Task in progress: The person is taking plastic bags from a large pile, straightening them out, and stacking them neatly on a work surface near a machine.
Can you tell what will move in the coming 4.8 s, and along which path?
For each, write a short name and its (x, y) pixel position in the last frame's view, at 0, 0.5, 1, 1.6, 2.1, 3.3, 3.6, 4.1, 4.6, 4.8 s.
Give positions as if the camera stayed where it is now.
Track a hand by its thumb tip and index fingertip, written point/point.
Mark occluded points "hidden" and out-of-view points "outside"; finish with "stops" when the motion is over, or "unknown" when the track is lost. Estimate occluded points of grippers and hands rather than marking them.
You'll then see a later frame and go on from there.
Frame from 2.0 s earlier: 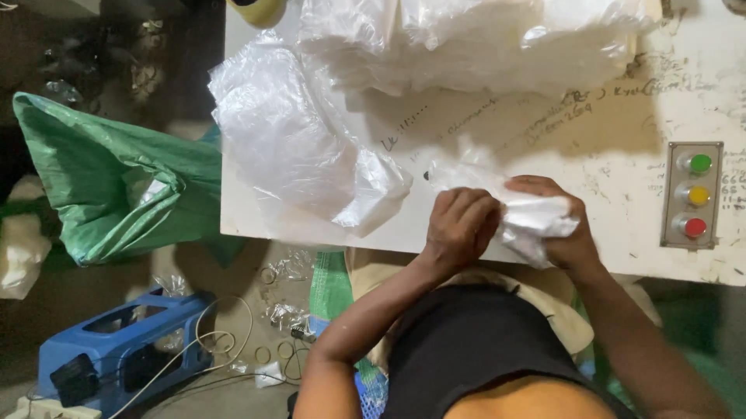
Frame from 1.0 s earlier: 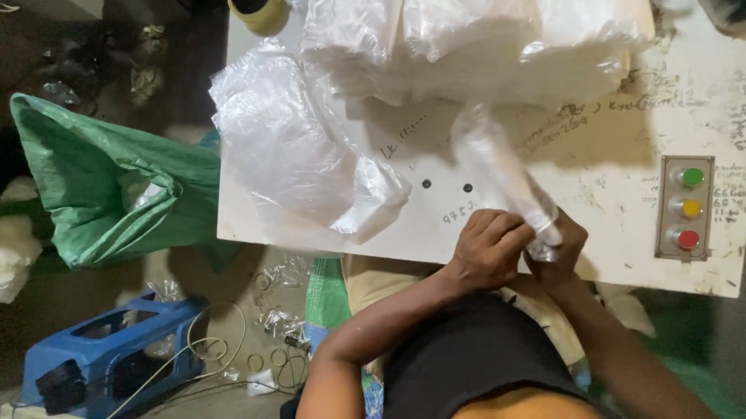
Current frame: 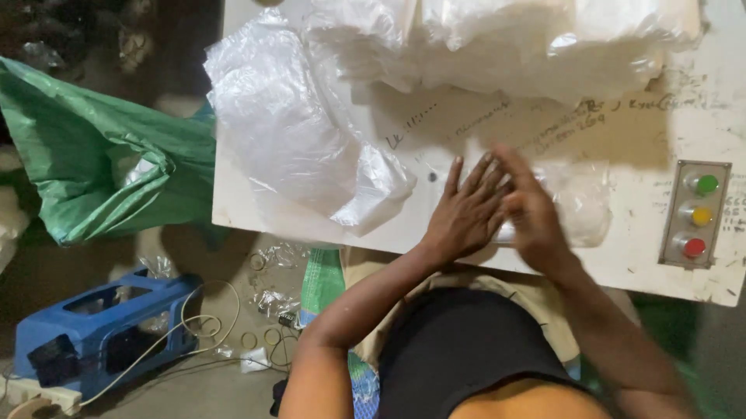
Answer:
folded packet of clear plastic bags: (530, 204) (515, 194) (502, 251) (502, 252) (491, 215) (501, 260) (499, 238) (466, 182) (480, 173) (491, 178)
left hand: (511, 212)/(522, 176) (499, 206)/(496, 172) (511, 205)/(504, 191) (500, 241)/(496, 236) (482, 176)/(463, 152) (511, 223)/(505, 200) (495, 223)/(487, 224) (476, 205)/(472, 198) (505, 198)/(501, 198) (530, 201)/(527, 204)
right hand: (520, 201)/(513, 144) (531, 187)/(540, 159) (531, 207)/(524, 199) (522, 249)/(531, 248) (732, 173)/outside (524, 227)/(517, 223) (649, 150)/(631, 153) outside (720, 92)/(715, 100) (548, 174)/(550, 193)

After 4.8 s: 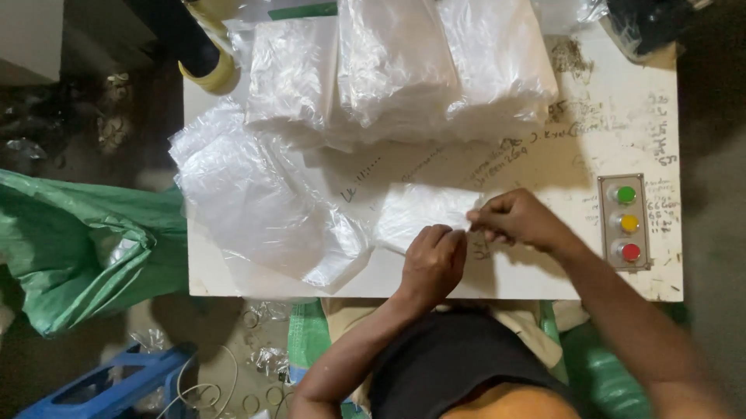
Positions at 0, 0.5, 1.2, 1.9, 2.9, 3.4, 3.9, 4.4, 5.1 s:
folded packet of clear plastic bags: (425, 218) (511, 233) (519, 32) (529, 51) (492, 162) (560, 251) hidden hidden hidden
stack of packed plastic bag packets: (499, 64) (499, 64) (518, 65) (527, 70) (500, 181) (578, 266) outside hidden hidden
left hand: (459, 235)/(458, 238) (493, 310)/(492, 278) (456, 150)/(462, 148) (499, 54)/(493, 48) (473, 185)/(466, 177) (529, 273)/(519, 217) outside (604, 293)/(595, 249) (522, 302)/(516, 265)
right hand: (474, 207)/(482, 223) (546, 243)/(519, 215) (539, 50)/(539, 51) (543, 48)/(527, 60) (533, 187)/(528, 159) (602, 291)/(569, 245) (560, 350)/(544, 325) outside outside

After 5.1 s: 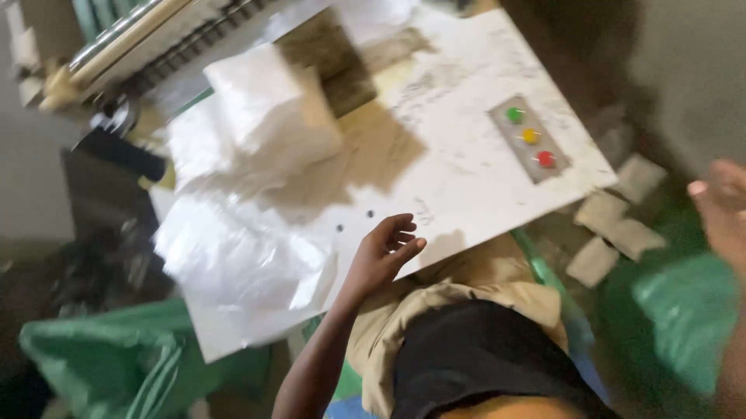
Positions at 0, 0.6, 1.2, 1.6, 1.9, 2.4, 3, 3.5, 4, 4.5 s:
folded bundle of clear plastic bags: hidden (222, 153) (229, 160) (232, 168) (249, 157) (370, 203) (385, 228) (391, 251) (403, 239) (364, 213)
left hand: (422, 242)/(412, 221) (127, 246)/(142, 238) (183, 214)/(202, 217) (181, 217)/(195, 223) (109, 256)/(80, 259) (345, 223)/(340, 188) (386, 249)/(360, 236) (377, 236)/(368, 227) (414, 255)/(377, 228) (389, 251)/(360, 228)
right hand: (692, 191)/(718, 168) (210, 127)/(247, 137) (216, 170)/(239, 176) (221, 171)/(251, 130) (246, 156)/(254, 125) (302, 237)/(294, 206) (405, 230)/(390, 222) (384, 219)/(378, 220) (403, 208)/(416, 209) (362, 285)/(339, 240)

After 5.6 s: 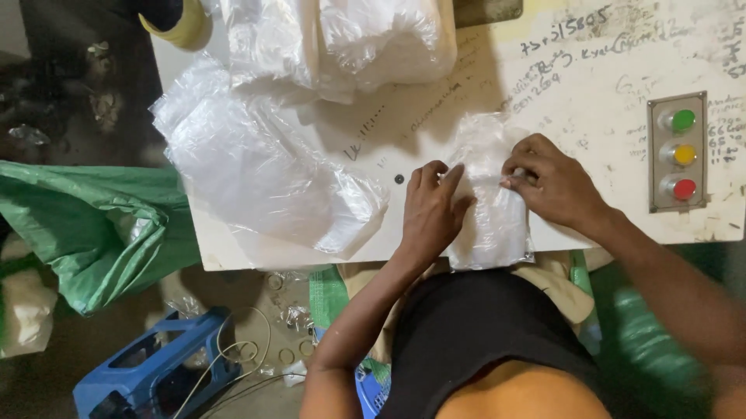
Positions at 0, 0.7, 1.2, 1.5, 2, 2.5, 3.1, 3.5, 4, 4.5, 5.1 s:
folded bundle of clear plastic bags: (487, 209) (487, 238) (486, 242) (484, 193) (482, 193) (481, 197) (484, 197) (461, 206) (474, 212) stops
single clear plastic bag: hidden hidden hidden hidden hidden hidden (535, 189) (538, 201) (532, 212) (540, 209) (520, 214)
left hand: (470, 197)/(460, 166) (476, 212)/(474, 214) (477, 220)/(479, 189) (493, 224)/(453, 163) (459, 226)/(446, 169) (483, 216)/(464, 171) (470, 212)/(456, 173) (500, 216)/(501, 211) (475, 224)/(485, 196) (471, 218)/(477, 187) (446, 218)/(453, 193)
right hand: (507, 183)/(508, 173) (496, 205)/(488, 205) (496, 223)/(509, 218) (514, 193)/(518, 192) (645, 120)/(652, 107) (512, 211)/(521, 193) (563, 195)/(584, 187) (556, 217)/(541, 224) (515, 225)/(519, 227) (539, 206)/(510, 224) (493, 237)/(506, 215)

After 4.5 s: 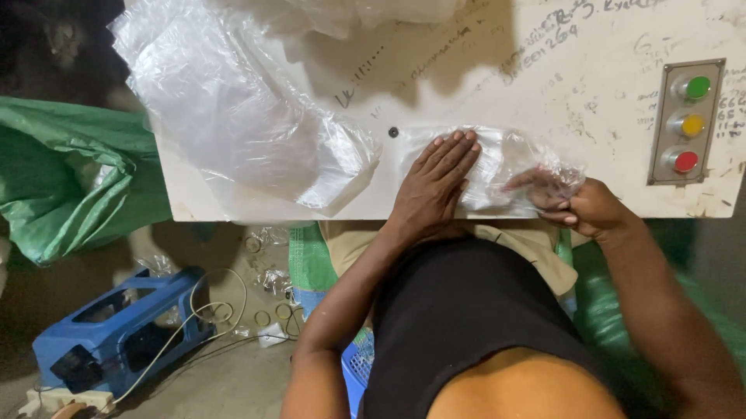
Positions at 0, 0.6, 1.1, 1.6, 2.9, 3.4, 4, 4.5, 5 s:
folded bundle of clear plastic bags: (472, 171) (473, 174) (472, 169) (582, 135) (531, 174) (576, 160) (545, 163) (567, 159) (666, 166)
single clear plastic bag: (539, 175) (518, 178) (457, 170) (438, 136) (414, 131) (414, 131) (414, 131) (414, 131) (435, 126)
left hand: (467, 180)/(478, 146) (443, 176)/(454, 147) (417, 166)/(408, 155) (379, 145)/(367, 132) (466, 185)/(483, 159) (471, 138)/(494, 125) (519, 168)/(513, 158) (530, 164)/(516, 146) (486, 145)/(494, 139)
right hand: (539, 171)/(506, 189) (488, 200)/(503, 179) (513, 185)/(519, 184) (628, 134)/(648, 157) (533, 187)/(533, 148) (581, 183)/(606, 154) (582, 197)/(656, 131) (561, 182)/(581, 159) (592, 173)/(639, 136)

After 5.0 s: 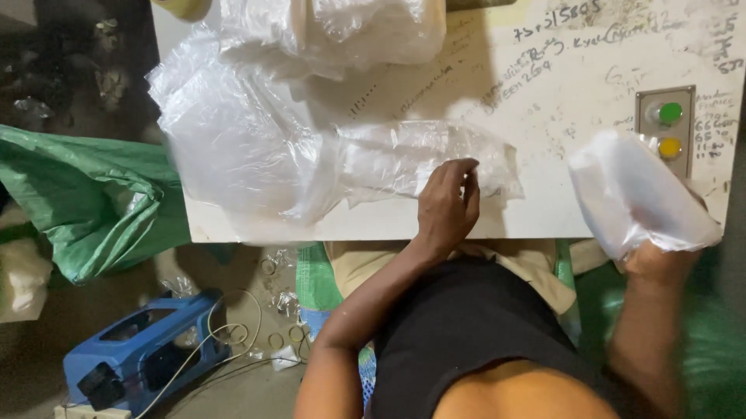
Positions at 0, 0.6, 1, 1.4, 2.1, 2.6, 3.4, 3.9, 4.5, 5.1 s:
folded bundle of clear plastic bags: (639, 196) (508, 209) (504, 217) (493, 185) (517, 162) (504, 127) (466, 192) (467, 188) (475, 163) (551, 205)
single clear plastic bag: (422, 161) (406, 168) (419, 177) (445, 161) (488, 129) (509, 140) (491, 189) (503, 186) (496, 160) (579, 207)
left hand: (469, 177)/(476, 172) (441, 192)/(461, 158) (472, 194)/(500, 174) (506, 207)/(538, 191) (533, 221)/(537, 213) (554, 270)/(566, 271) (504, 196)/(488, 148) (466, 197)/(448, 150) (460, 160)/(446, 117) (478, 180)/(491, 177)
right hand: (572, 202)/(611, 168) (506, 228)/(495, 193) (508, 233)/(507, 197) (521, 210)/(529, 208) (528, 187)/(538, 197) (547, 192)/(547, 183) (648, 136)/(636, 134) (404, 179)/(423, 117) (463, 162)/(494, 91) (544, 199)/(539, 158)

